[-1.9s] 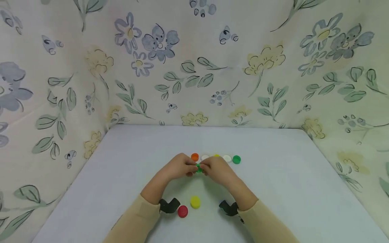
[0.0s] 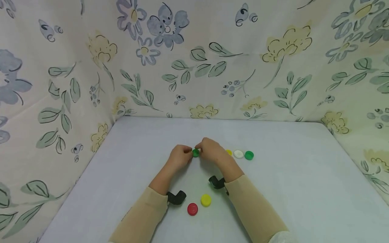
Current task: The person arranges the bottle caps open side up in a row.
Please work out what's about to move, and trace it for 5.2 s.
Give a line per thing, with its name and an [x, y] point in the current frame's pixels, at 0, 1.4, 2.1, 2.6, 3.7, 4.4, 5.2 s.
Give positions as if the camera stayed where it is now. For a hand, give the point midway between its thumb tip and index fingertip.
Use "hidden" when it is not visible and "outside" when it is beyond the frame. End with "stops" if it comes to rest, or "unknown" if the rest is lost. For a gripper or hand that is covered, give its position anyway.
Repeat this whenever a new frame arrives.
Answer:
yellow bottle cap: [206, 200] [206, 200] [206, 194] [207, 186] [208, 161] [197, 154] [185, 151]
left hand: [192, 152] [204, 180] [205, 194] [205, 188] [206, 165] [193, 155] [181, 154]
right hand: [198, 151] [210, 191] [212, 198] [212, 190] [209, 163] stops

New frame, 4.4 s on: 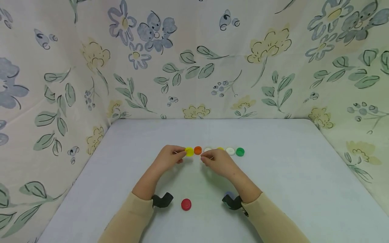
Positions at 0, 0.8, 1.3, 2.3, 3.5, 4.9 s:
yellow bottle cap: [189, 152] [178, 150] stops
red bottle cap: [186, 205] [186, 205] [186, 205] [186, 205] [196, 184] [195, 166]
left hand: [186, 153] [174, 152] [175, 153] [186, 177] [188, 186] [192, 166]
right hand: [200, 159] [201, 159] [200, 163] [191, 195] [197, 187] [197, 169]

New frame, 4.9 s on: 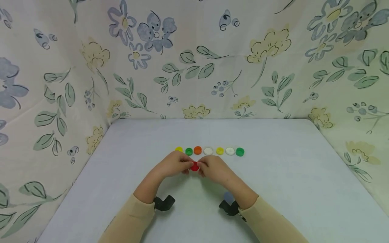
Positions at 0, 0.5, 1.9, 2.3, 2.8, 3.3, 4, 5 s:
red bottle cap: [195, 166] [182, 158] [170, 151] stops
light blue bottle cap: [229, 196] [229, 196] [229, 196] [229, 196] [229, 196] [228, 196] [227, 195] [223, 174]
left hand: [192, 166] [181, 159] [161, 145] [171, 144] [208, 175] [223, 196] [226, 197] [219, 178]
right hand: [197, 169] [195, 169] [199, 169] [223, 171] [234, 189] [232, 199] [230, 199] [226, 175]

